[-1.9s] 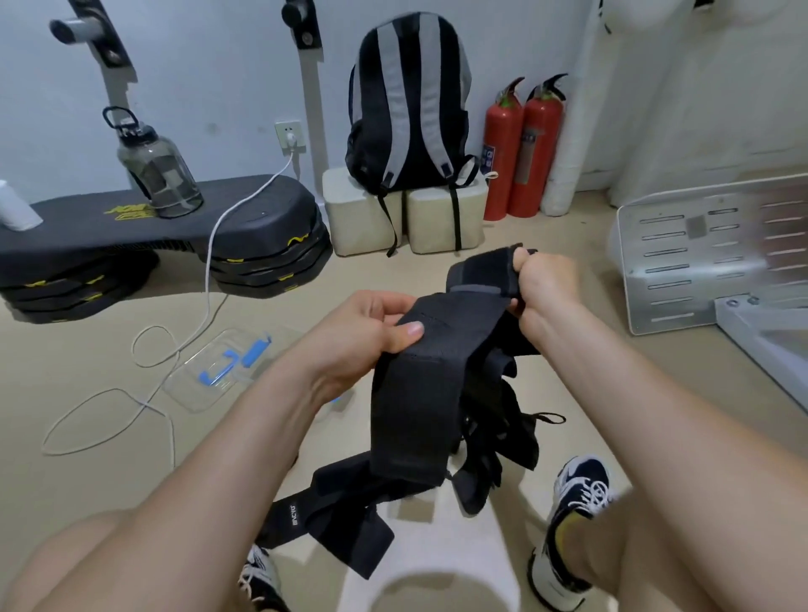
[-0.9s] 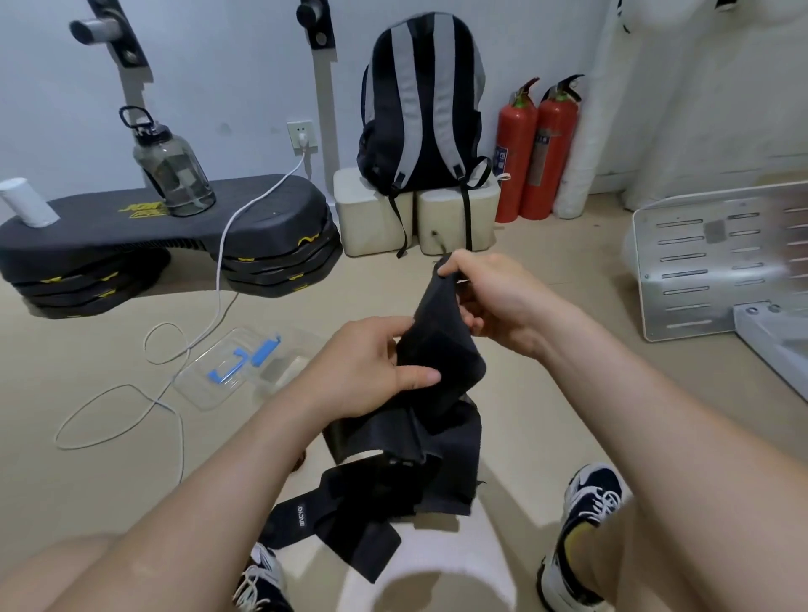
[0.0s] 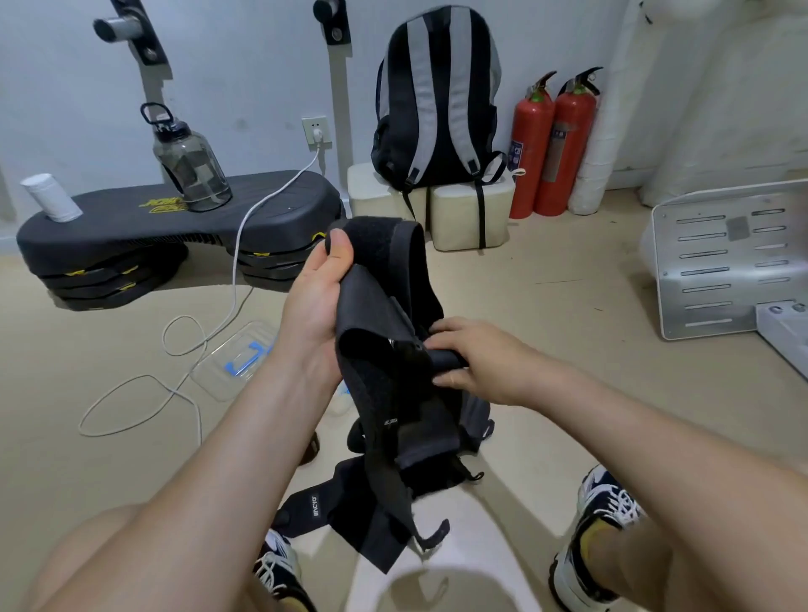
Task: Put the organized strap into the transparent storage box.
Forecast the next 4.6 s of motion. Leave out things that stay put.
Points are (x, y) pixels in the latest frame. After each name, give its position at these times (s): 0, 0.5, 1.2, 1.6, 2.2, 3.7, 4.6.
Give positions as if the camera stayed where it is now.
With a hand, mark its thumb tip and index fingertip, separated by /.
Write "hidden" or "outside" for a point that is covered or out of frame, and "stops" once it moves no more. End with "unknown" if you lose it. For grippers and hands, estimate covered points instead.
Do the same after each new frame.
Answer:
black wrist wrap with yellow lettering: hidden hidden hidden hidden (485, 309) (551, 403) (601, 286)
tangled bunch of black straps: (398, 372) (478, 365) (454, 394) (422, 379) (438, 370) (463, 445) (513, 471)
left hand: (348, 232)/(370, 234) (377, 250)/(373, 279) (460, 396)/(448, 356) (416, 315)/(419, 301) (379, 293)/(414, 306) (456, 348)/(456, 354) (447, 437)/(433, 436)
right hand: (433, 384)/(417, 355) (488, 272)/(487, 295) (507, 219)/(483, 230) (492, 209)/(438, 250) (461, 270)/(446, 291) (452, 325)/(481, 290) (596, 206)/(602, 207)

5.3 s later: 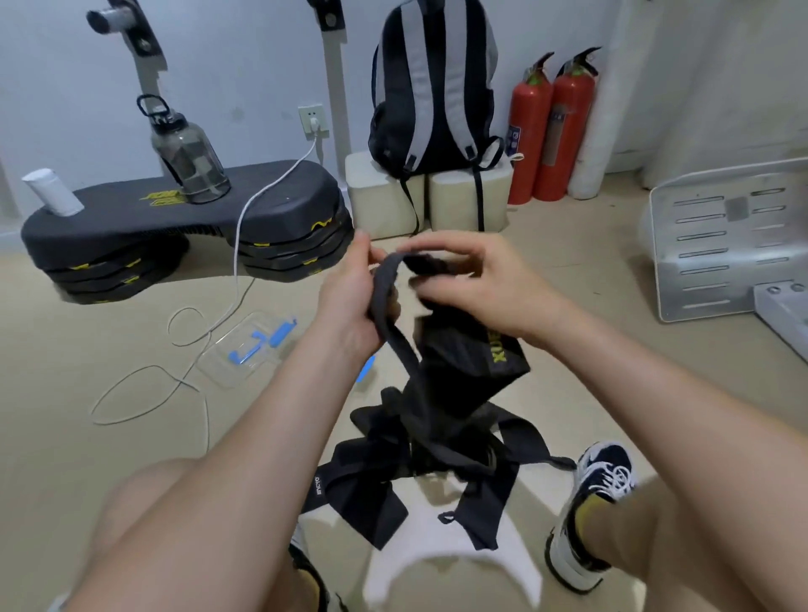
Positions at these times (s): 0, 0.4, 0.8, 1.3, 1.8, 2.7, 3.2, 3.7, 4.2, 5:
black wrist wrap with yellow lettering: hidden (414, 369) (432, 330) (417, 352) (429, 307) (371, 274) (373, 364) (416, 360) (416, 302) (421, 329)
black wrist wrap with yellow lettering: (473, 353) (516, 340) (568, 345) (538, 340) (521, 311) (453, 350) (492, 288) (470, 328) (469, 267) (471, 321)
left hand: (365, 227)/(383, 259) (440, 275)/(457, 291) (427, 264)/(444, 299) (416, 290)/(407, 232) (394, 262)/(384, 212) (339, 217)/(339, 196) (413, 261)/(425, 263) (414, 239)/(433, 257) (393, 203)/(410, 216) (409, 228)/(435, 255)
right hand: (411, 294)/(395, 254) (451, 244)/(465, 267) (489, 267)/(479, 276) (502, 256)/(495, 248) (507, 281)/(499, 278) (426, 257)/(420, 288) (505, 187)/(483, 211) (460, 227)/(450, 248) (487, 232)/(499, 187) (452, 276)/(440, 205)

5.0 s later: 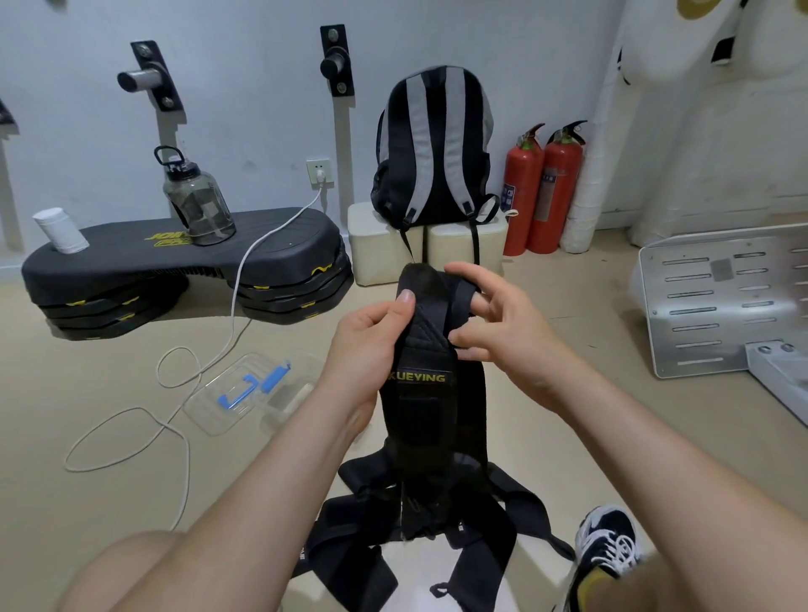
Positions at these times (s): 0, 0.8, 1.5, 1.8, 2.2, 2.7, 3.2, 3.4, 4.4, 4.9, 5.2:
black wrist wrap with yellow lettering: (419, 391) (421, 396) (419, 391) (420, 405) (435, 386) (446, 387) (438, 410) (446, 408) (417, 374) (438, 362) (466, 363)
black wrist wrap with yellow lettering: (470, 385) (461, 371) (469, 385) (468, 392) hidden hidden hidden hidden hidden hidden hidden
left hand: (410, 291)/(435, 316) (414, 293)/(431, 321) (418, 299)/(437, 328) (418, 304)/(416, 345) (424, 304)/(435, 309) (436, 303)/(446, 296) (428, 286)/(444, 299) (427, 281)/(450, 302) (409, 296)/(406, 303) (385, 258)/(382, 268) (454, 337)/(465, 312)
right hand: (451, 339)/(440, 269) (466, 330)/(451, 268) (453, 330)/(451, 263) (436, 328)/(443, 265) (443, 316)/(460, 231) (448, 289)/(430, 308) (444, 284)/(449, 330) (436, 279)/(443, 322) (426, 386)/(398, 356) (447, 339)/(429, 305) (477, 283)/(465, 265)

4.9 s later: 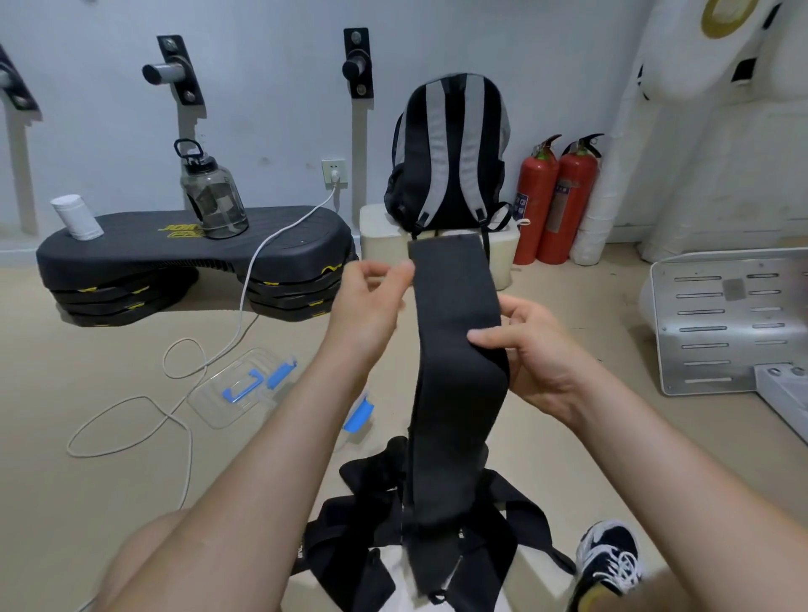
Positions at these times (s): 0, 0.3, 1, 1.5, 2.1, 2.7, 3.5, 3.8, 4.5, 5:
black wrist wrap with yellow lettering: (454, 366) (483, 368) (477, 384) (469, 403) (455, 405) (450, 378) (442, 362) (481, 331) (467, 327) (472, 329)
left hand: (408, 260)/(402, 269) (472, 342)/(484, 317) (477, 344)/(487, 354) (455, 334)/(465, 321) (436, 326)/(462, 341) (438, 308)/(445, 307) (448, 324)/(446, 295) (440, 392)/(446, 368) (418, 360)/(416, 350) (427, 386)/(433, 374)
right hand: (465, 343)/(448, 308) (497, 289)/(486, 271) (481, 301)/(475, 306) (467, 321)/(473, 317) (464, 345)/(460, 339) (461, 329)/(438, 326) (482, 300)/(457, 286) (504, 294)/(496, 260) (474, 319)/(494, 255) (465, 335)/(486, 259)

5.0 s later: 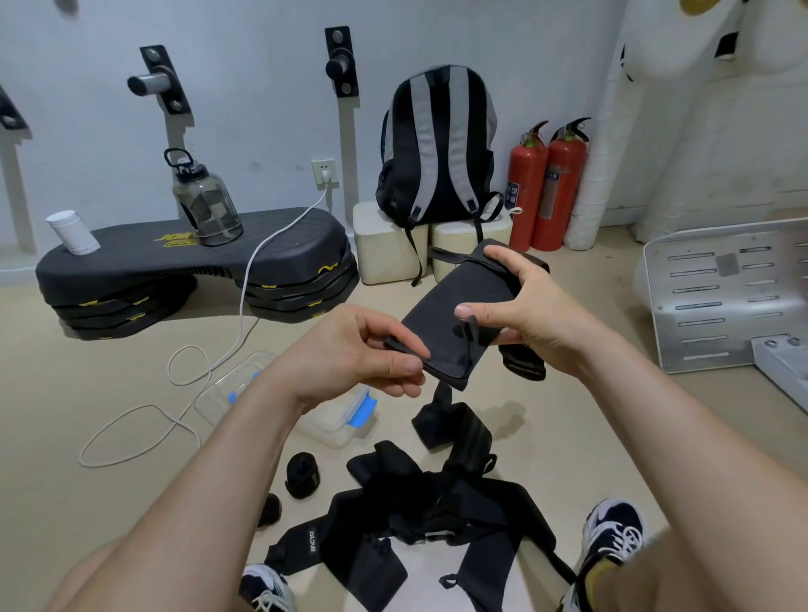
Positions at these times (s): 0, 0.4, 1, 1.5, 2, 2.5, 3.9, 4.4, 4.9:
black wrist wrap with yellow lettering: (461, 315) (457, 324) (445, 295) (450, 295) (447, 321) (446, 345) (452, 345) (446, 346) (443, 345)
left hand: (420, 371)/(424, 360) (424, 372)/(416, 370) (412, 328)/(401, 319) (427, 323)/(406, 314) (427, 303)/(433, 291) (431, 333)/(436, 323) (440, 326)/(435, 315) (425, 305)/(414, 310) (432, 312)/(435, 315)
right hand: (453, 321)/(473, 248) (439, 315)/(472, 249) (433, 343)/(467, 231) (427, 322)/(471, 237) (442, 313)/(442, 296) (435, 305)/(427, 295) (454, 321)/(446, 300) (442, 302)/(429, 310) (459, 308)/(442, 309)

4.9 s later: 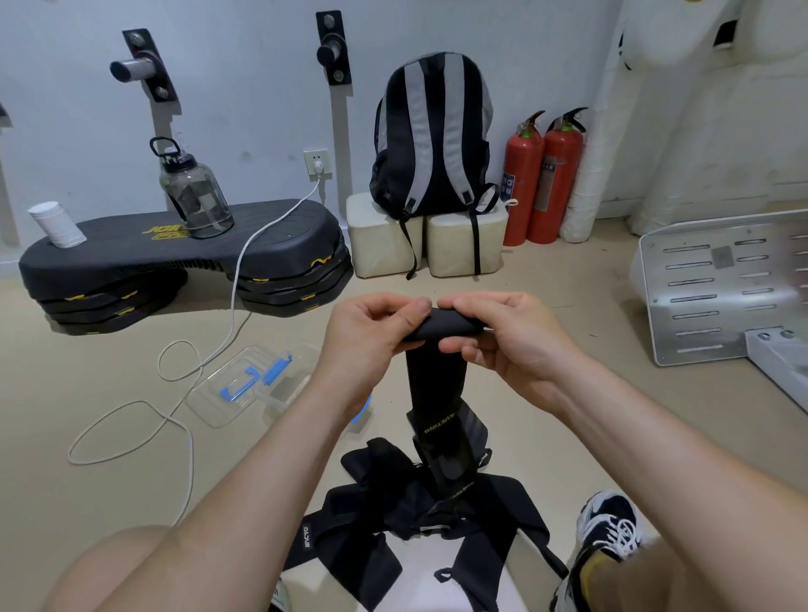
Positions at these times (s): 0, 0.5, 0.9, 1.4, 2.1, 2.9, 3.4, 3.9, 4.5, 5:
black wrist wrap with yellow lettering: (438, 341) (438, 347) (433, 345) (421, 364) (370, 485) (403, 418) (426, 382) (437, 370) (433, 407) (436, 429)
left hand: (426, 307)/(429, 310) (417, 288)/(424, 315) (425, 299)/(414, 309) (416, 343)/(425, 344) (356, 480)/(380, 441) (343, 477)/(370, 428) (370, 459)/(383, 397) (358, 453)/(378, 368) (389, 488)/(400, 439) (408, 453)/(414, 449)
right hand: (454, 303)/(437, 304) (444, 295)/(428, 315) (434, 311)/(427, 311) (418, 353)/(414, 321) (452, 449)/(411, 455) (444, 299)/(459, 315) (494, 225)/(478, 209) (492, 264)/(502, 234) (470, 293)/(461, 298) (476, 370)/(460, 368)

